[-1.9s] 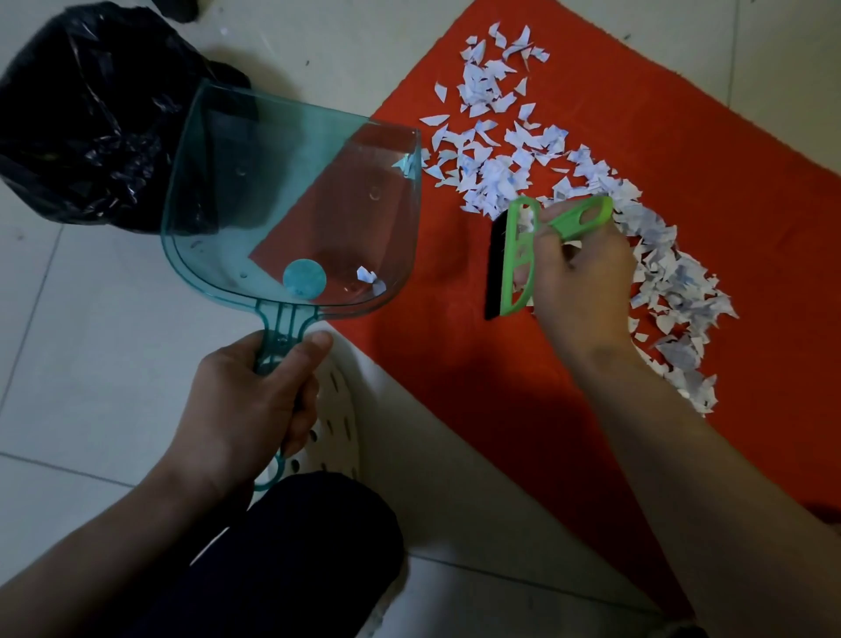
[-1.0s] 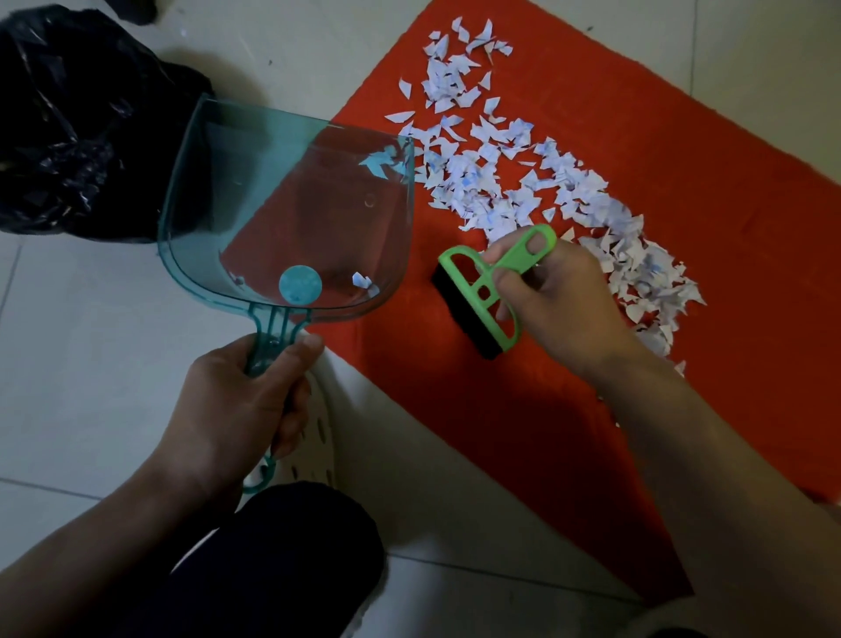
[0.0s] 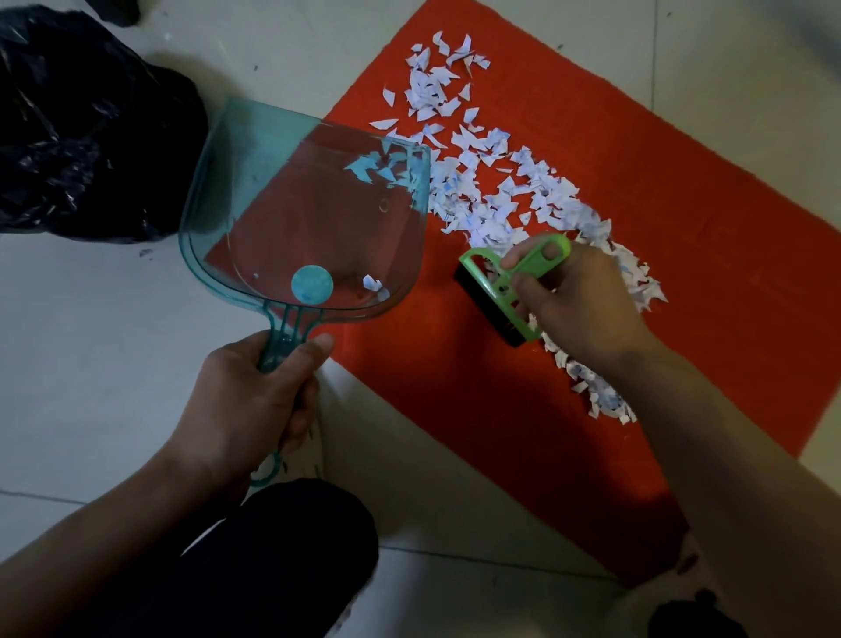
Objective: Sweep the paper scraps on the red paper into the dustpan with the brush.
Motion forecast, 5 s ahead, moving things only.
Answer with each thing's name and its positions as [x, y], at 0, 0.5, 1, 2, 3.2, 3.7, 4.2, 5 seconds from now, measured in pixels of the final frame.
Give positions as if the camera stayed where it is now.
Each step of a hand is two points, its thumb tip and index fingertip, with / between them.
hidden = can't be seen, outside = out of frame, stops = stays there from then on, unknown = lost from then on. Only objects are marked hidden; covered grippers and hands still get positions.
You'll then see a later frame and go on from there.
translucent teal dustpan: [307, 225] [322, 217] [348, 190] [364, 158] [323, 141] [310, 100] [311, 59] [305, 55]
small green hand brush: [506, 288] [510, 280] [540, 246] [584, 135] [525, 93] [501, 69] [505, 21] [497, 10]
pile of white paper scraps: [515, 213] [509, 206] [519, 201] [544, 225] [524, 227] [522, 214] [523, 203] [524, 219]
left hand: [328, 333]/[310, 378] [343, 328]/[322, 373] [363, 301]/[345, 339] [380, 260]/[367, 293] [346, 239]/[335, 271] [335, 192]/[325, 227] [338, 149]/[332, 175] [334, 144]/[325, 167]
right hand: [517, 272]/[500, 267] [533, 258]/[519, 254] [567, 224]/[549, 217] [604, 115]/[585, 109] [545, 66]/[523, 69] [519, 40]/[497, 48] [526, 1]/[504, 8] outside

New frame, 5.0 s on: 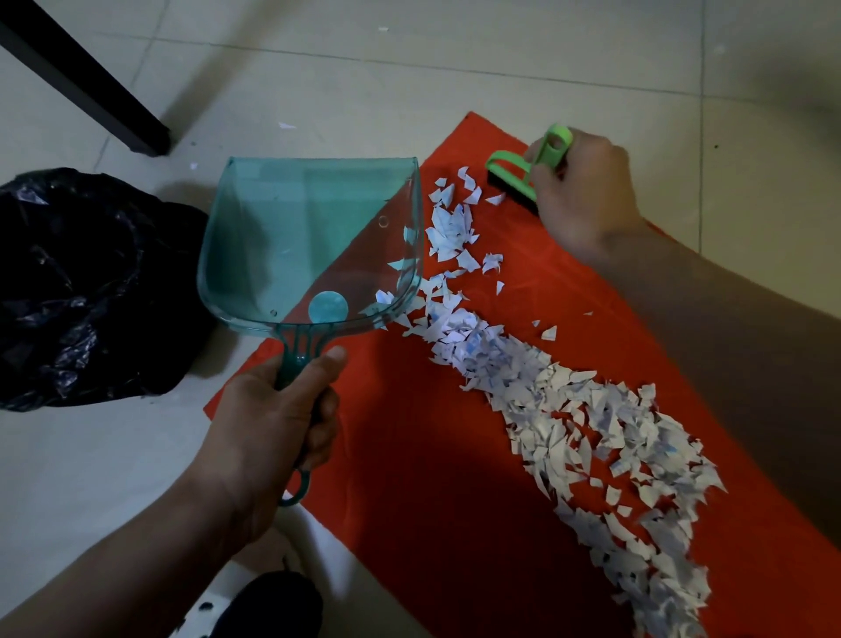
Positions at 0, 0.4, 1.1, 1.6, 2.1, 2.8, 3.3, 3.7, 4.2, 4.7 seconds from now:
translucent teal dustpan: [313, 258] [306, 250] [294, 249] [288, 256] [272, 265] [282, 282] [292, 296] [295, 306] [322, 317] [352, 335]
small green hand brush: [527, 175] [510, 183] [492, 187] [462, 209] [423, 205] [462, 259] [466, 224] [513, 268] [546, 309] [599, 299]
pile of white paper scraps: [555, 395] [552, 394] [546, 389] [550, 396] [550, 402] [557, 412] [566, 420] [566, 425] [578, 436] [591, 441]
left hand: [340, 348]/[328, 372] [337, 338]/[324, 367] [327, 333]/[316, 360] [324, 343]/[309, 372] [311, 352]/[299, 381] [316, 366]/[303, 391] [324, 380]/[314, 406] [326, 390]/[315, 418] [352, 402]/[334, 443] [378, 426]/[357, 469]
right hand: [545, 154]/[531, 157] [526, 149]/[515, 167] [499, 150]/[490, 168] [483, 196]/[456, 206] [447, 197]/[416, 201] [487, 245]/[456, 256] [495, 219]/[458, 219] [532, 244]/[501, 260] [565, 292]/[533, 303] [630, 299]/[595, 285]

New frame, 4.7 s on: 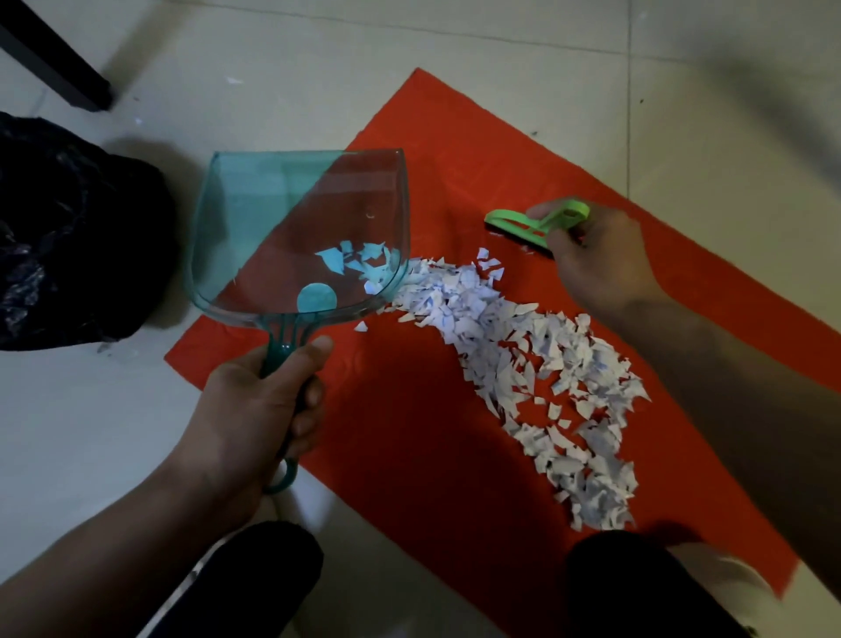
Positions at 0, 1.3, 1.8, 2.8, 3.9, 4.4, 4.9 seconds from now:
translucent teal dustpan: [300, 249] [235, 264] [189, 253] [202, 255] [217, 262] stops
small green hand brush: [531, 226] [503, 253] [369, 248] [428, 298] [419, 323] [383, 333] [390, 336]
pile of white paper scraps: [528, 355] [511, 356] [478, 382] [499, 387] [539, 359] [527, 355] [524, 355]
left hand: [329, 335]/[311, 372] [271, 342]/[253, 382] [227, 326]/[204, 363] [234, 327]/[221, 352] [248, 334]/[225, 370] [246, 336]/[233, 362] [246, 335]/[225, 371]
right hand: [556, 223]/[527, 213] [520, 235]/[497, 231] [388, 241]/[384, 234] [440, 287]/[436, 294] [437, 311]/[430, 321] [400, 330]/[392, 332] [406, 340]/[400, 340]

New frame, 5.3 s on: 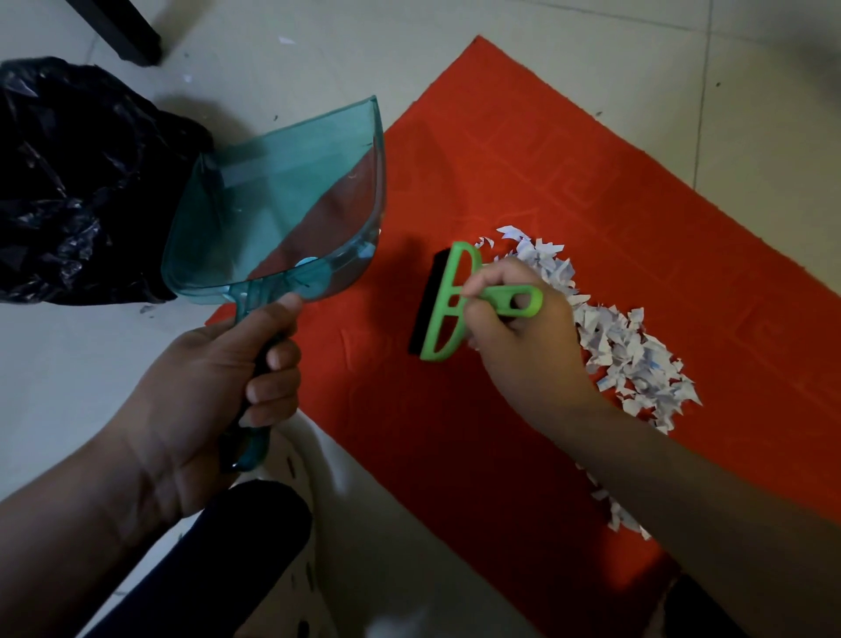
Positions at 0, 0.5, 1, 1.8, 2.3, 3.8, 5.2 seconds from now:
translucent teal dustpan: [277, 218] [264, 207] [274, 212] [279, 221] [302, 233] [357, 260] [350, 261]
small green hand brush: [455, 301] [382, 232] [382, 239] [450, 281] [450, 287] [578, 305] [573, 312]
pile of white paper scraps: [598, 345] [586, 324] [585, 329] [587, 341] [592, 344] [583, 384] [581, 391]
left hand: [300, 296]/[283, 326] [285, 282]/[264, 319] [292, 290]/[273, 324] [299, 297]/[281, 332] [319, 308]/[296, 353] [375, 344]/[355, 388] [370, 344]/[347, 384]
right hand: [472, 299]/[465, 299] [393, 232]/[387, 224] [393, 236]/[386, 232] [461, 269]/[459, 268] [465, 283]/[464, 280] [608, 289]/[609, 297] [599, 287]/[594, 299]

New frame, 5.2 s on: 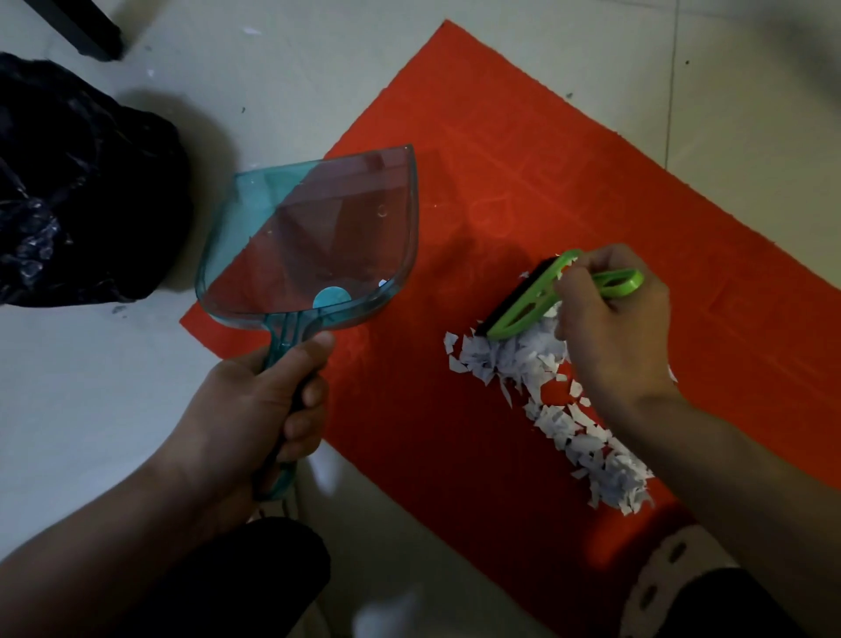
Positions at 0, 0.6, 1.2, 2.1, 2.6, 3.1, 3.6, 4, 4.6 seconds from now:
translucent teal dustpan: [310, 249] [305, 249] [298, 247] [293, 239] [294, 247] [314, 259] [331, 279] [346, 335] [343, 332]
small green hand brush: [541, 293] [523, 297] [448, 218] [437, 188] [465, 215] [536, 278] [533, 289] [478, 277] [484, 320]
pile of white paper scraps: [552, 371] [544, 371] [536, 373] [541, 370] [542, 372] [556, 375] [570, 393] [559, 396] [573, 406]
left hand: [334, 332]/[314, 372] [328, 332]/[311, 373] [321, 328]/[302, 373] [321, 323]/[301, 361] [321, 329]/[301, 370] [337, 341]/[316, 381] [356, 360]/[332, 400] [369, 409]/[342, 456] [374, 410]/[354, 460]
right hand: [565, 267]/[561, 279] [546, 280]/[547, 294] [466, 214]/[462, 217] [453, 179]/[449, 181] [486, 202]/[483, 203] [566, 248]/[561, 266] [563, 252]/[553, 264] [511, 261]/[500, 259] [523, 307]/[507, 299]

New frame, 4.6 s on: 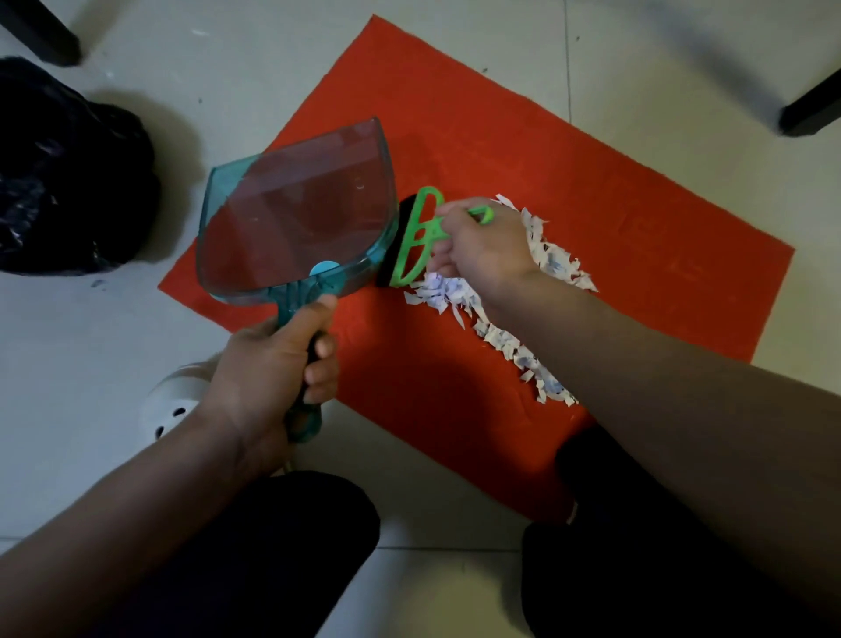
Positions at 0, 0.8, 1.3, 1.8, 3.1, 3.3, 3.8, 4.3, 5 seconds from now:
translucent teal dustpan: [300, 224] [317, 245] [336, 248] [316, 245] [317, 256] [316, 259] [314, 257] [309, 261] [338, 270]
small green hand brush: [422, 234] [442, 298] [492, 332] [440, 301] [464, 282] [479, 299] [474, 307] [483, 289] [530, 318]
pile of white paper scraps: [502, 296] [520, 270] [526, 272] [528, 270] [525, 280] [521, 278] [522, 276] [516, 282] [520, 274]
left hand: [334, 294]/[320, 329] [345, 314]/[327, 349] [355, 323]/[338, 354] [340, 317]/[320, 359] [337, 329]/[320, 369] [338, 331]/[322, 371] [337, 330]/[322, 368] [330, 332]/[315, 375] [354, 344]/[335, 384]
right hand: [450, 216]/[439, 216] [457, 281]/[446, 282] [502, 315]/[493, 313] [454, 274]/[444, 282] [477, 256]/[466, 264] [490, 280]/[483, 284] [482, 285]/[477, 286] [501, 263]/[488, 269] [539, 312]/[534, 302]

